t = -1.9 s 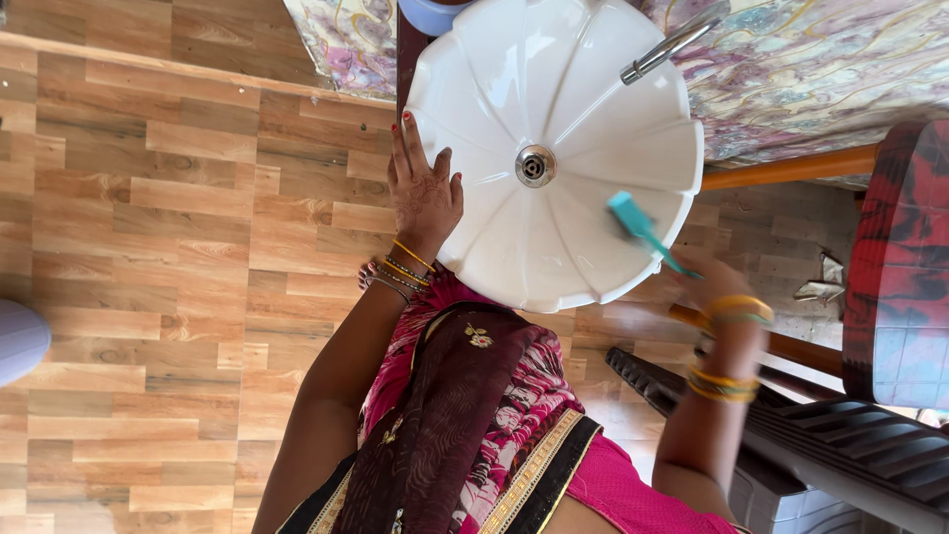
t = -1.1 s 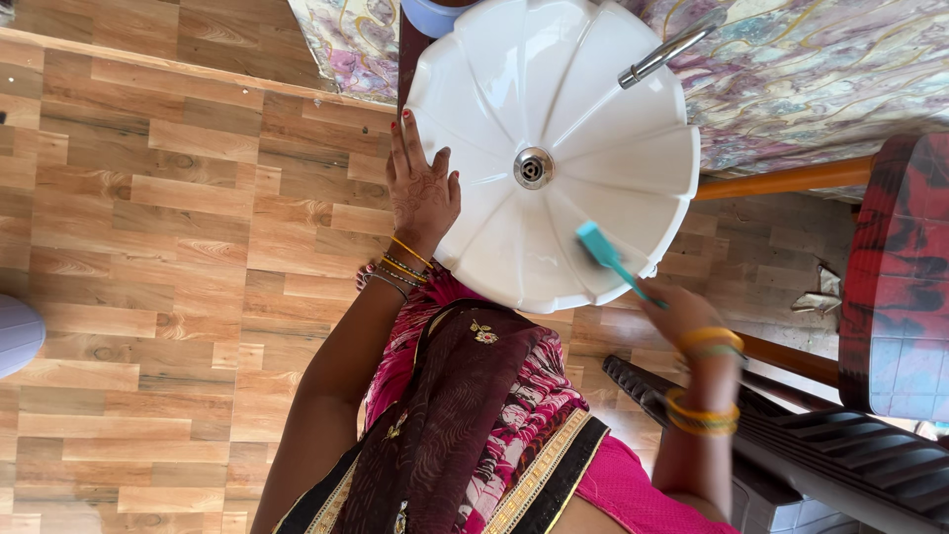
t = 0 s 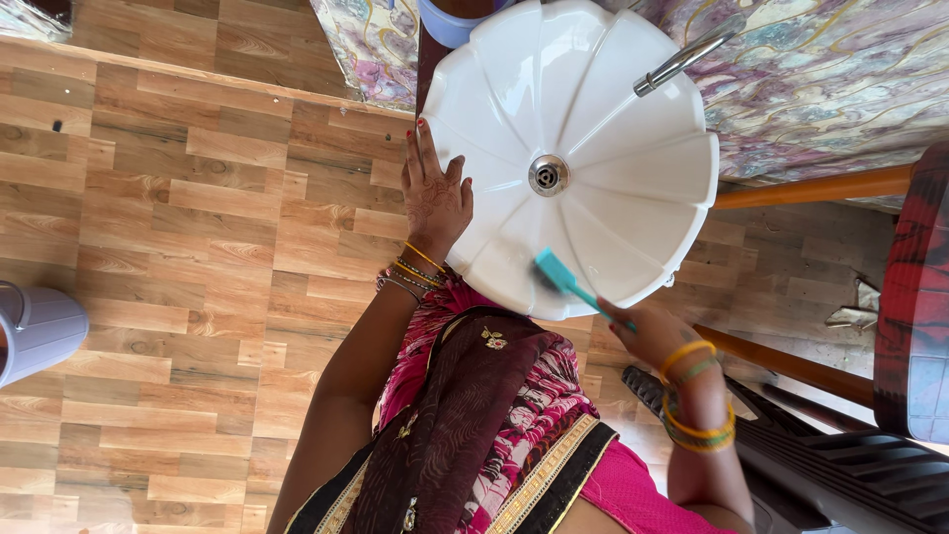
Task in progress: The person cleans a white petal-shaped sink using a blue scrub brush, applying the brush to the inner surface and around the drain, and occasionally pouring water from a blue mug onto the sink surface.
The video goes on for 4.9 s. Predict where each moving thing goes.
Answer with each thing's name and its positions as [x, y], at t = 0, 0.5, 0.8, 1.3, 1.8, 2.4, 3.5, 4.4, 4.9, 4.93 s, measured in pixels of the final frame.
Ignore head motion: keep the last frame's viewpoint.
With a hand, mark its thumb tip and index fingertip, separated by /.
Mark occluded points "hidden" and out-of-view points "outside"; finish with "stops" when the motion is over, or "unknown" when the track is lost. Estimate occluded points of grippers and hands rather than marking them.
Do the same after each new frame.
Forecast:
turquoise scrub brush: [574, 286] [560, 283] [561, 252] [553, 248] [553, 234] [533, 255] [489, 247] [466, 204] [468, 181] [470, 181]
left hand: [468, 181]/[458, 157] [467, 181]/[459, 157] [468, 182]/[460, 158] [467, 184]/[458, 161] [467, 184]/[458, 163] [468, 184]/[460, 164] [469, 177]/[456, 157] [472, 175]/[451, 131] [473, 173]/[437, 124] [473, 174]/[438, 124]
right hand: [615, 326]/[601, 301] [599, 323]/[586, 297] [587, 291]/[579, 265] [572, 285]/[569, 261] [566, 276]/[564, 252] [555, 290]/[547, 267] [519, 289]/[508, 263] [489, 255]/[485, 224] [488, 235]/[486, 203] [493, 235]/[492, 204]

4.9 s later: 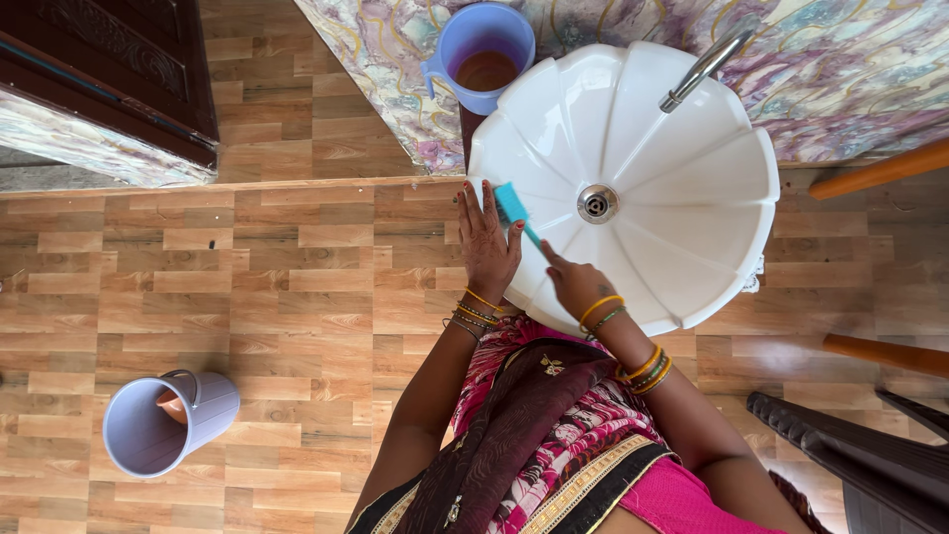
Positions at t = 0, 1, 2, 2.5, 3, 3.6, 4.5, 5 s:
turquoise scrub brush: [525, 225] [530, 172] [566, 178] [577, 184] [579, 190] [595, 181] [603, 121] [622, 120]
right hand: [555, 272]/[550, 242] [555, 222]/[549, 192] [595, 216]/[585, 192] [606, 223]/[595, 198] [603, 224]/[594, 198] [615, 214]/[610, 189] [620, 173]/[618, 144] [640, 169]/[639, 144]

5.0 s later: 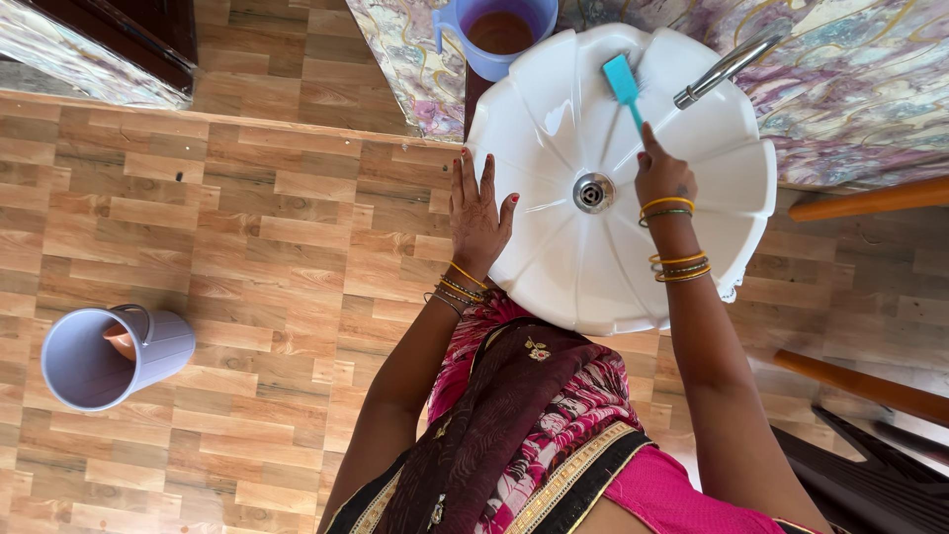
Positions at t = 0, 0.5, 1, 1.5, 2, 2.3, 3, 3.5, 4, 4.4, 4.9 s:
turquoise scrub brush: [632, 105] [637, 126] [622, 174] [644, 193] [642, 197] [701, 151] [695, 197] [699, 213] [718, 224] [691, 236] [701, 242]
right hand: [642, 159]/[644, 133] [652, 172]/[648, 150] [639, 215]/[636, 189] [652, 241]/[655, 212] [651, 241]/[651, 215] [700, 208]/[709, 182] [695, 242]/[703, 219] [703, 261]/[706, 231] [719, 278]/[724, 250] [695, 282]/[700, 258] [714, 289]/[715, 264]

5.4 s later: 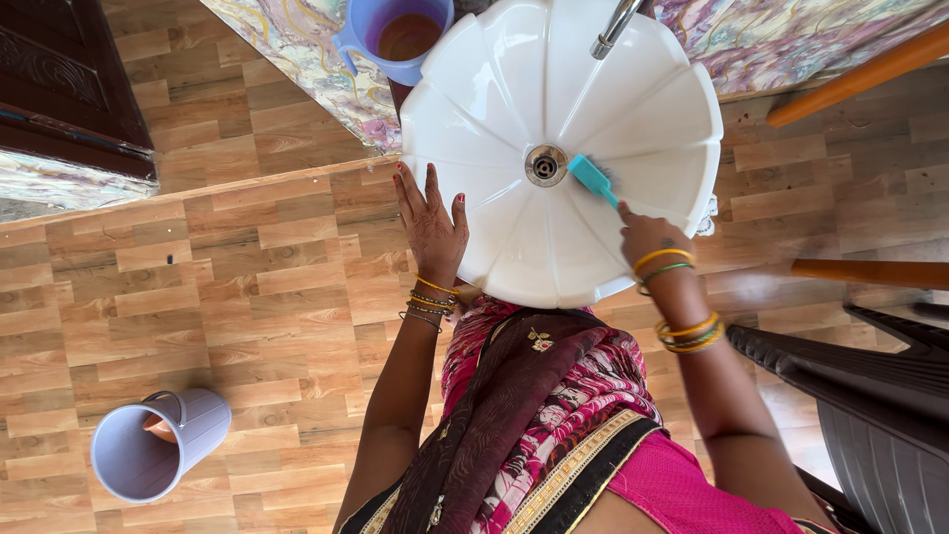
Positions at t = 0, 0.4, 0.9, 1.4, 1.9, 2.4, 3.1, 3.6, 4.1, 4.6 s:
turquoise scrub brush: [607, 194] [629, 209] [650, 223] [610, 237] [587, 238] [548, 231] [495, 235] [510, 222] [513, 209] [486, 198]
left hand: [460, 196]/[428, 166] [460, 199]/[429, 166] [456, 211]/[429, 175] [455, 209]/[428, 174] [455, 206]/[427, 172] [454, 203]/[420, 172] stops
right hand: [626, 233]/[621, 207] [640, 245]/[638, 217] [684, 252]/[671, 230] [646, 264]/[633, 242] [616, 265]/[604, 245] [579, 262]/[568, 240] [537, 269]/[520, 241] [548, 252]/[525, 226] [541, 245]/[533, 218] [520, 234]/[509, 209]

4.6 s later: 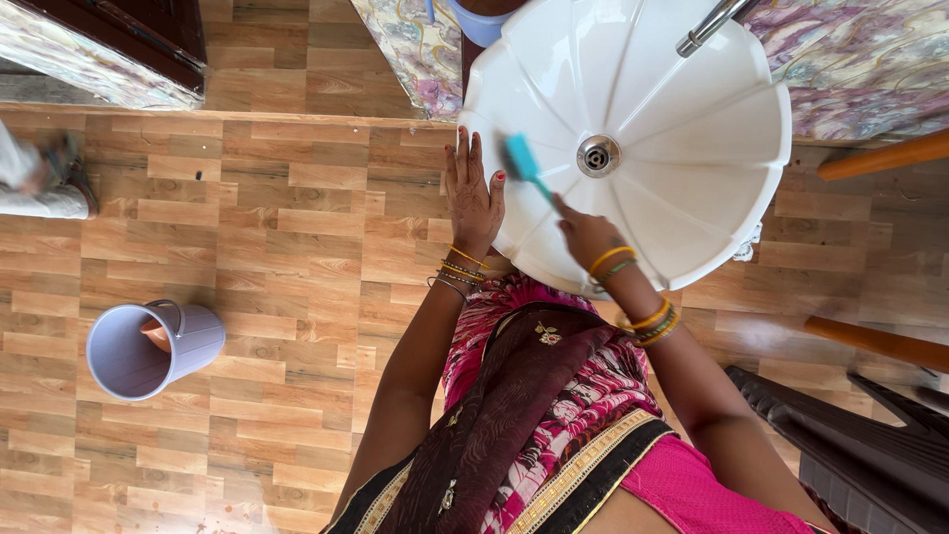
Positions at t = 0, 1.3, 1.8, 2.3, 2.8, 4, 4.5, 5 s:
turquoise scrub brush: [535, 179] [560, 157] [589, 168] [575, 166] [559, 147] [576, 149] [551, 123] [552, 117]
right hand: [561, 223]/[556, 196] [574, 201]/[573, 171] [603, 206]/[600, 181] [592, 211]/[589, 185] [583, 193]/[576, 163] [606, 187]/[593, 157] [586, 164]/[572, 136] [583, 154]/[571, 130]

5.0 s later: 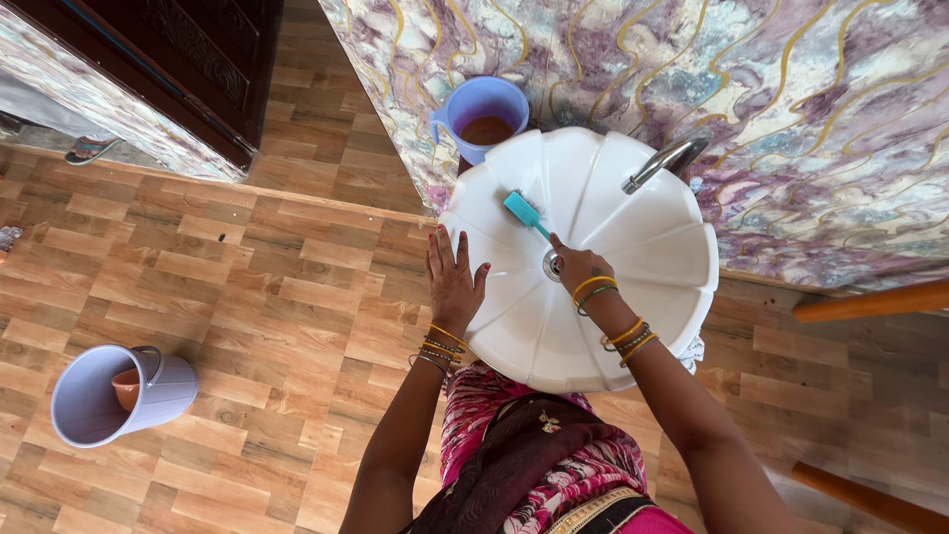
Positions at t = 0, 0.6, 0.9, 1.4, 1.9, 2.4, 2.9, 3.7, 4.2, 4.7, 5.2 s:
turquoise scrub brush: [537, 224] [541, 231] [554, 252] [560, 258] [562, 256] [564, 230] [566, 204] [568, 240] [571, 243] [568, 240] [568, 203]
right hand: [561, 259]/[553, 237] [564, 266]/[557, 242] [577, 288]/[569, 263] [581, 293]/[573, 269] [581, 290]/[574, 267] [577, 268]/[577, 244] [577, 243]/[578, 220] [581, 276]/[581, 251] [585, 281]/[587, 256] [578, 281]/[582, 254] [577, 251]/[582, 220]

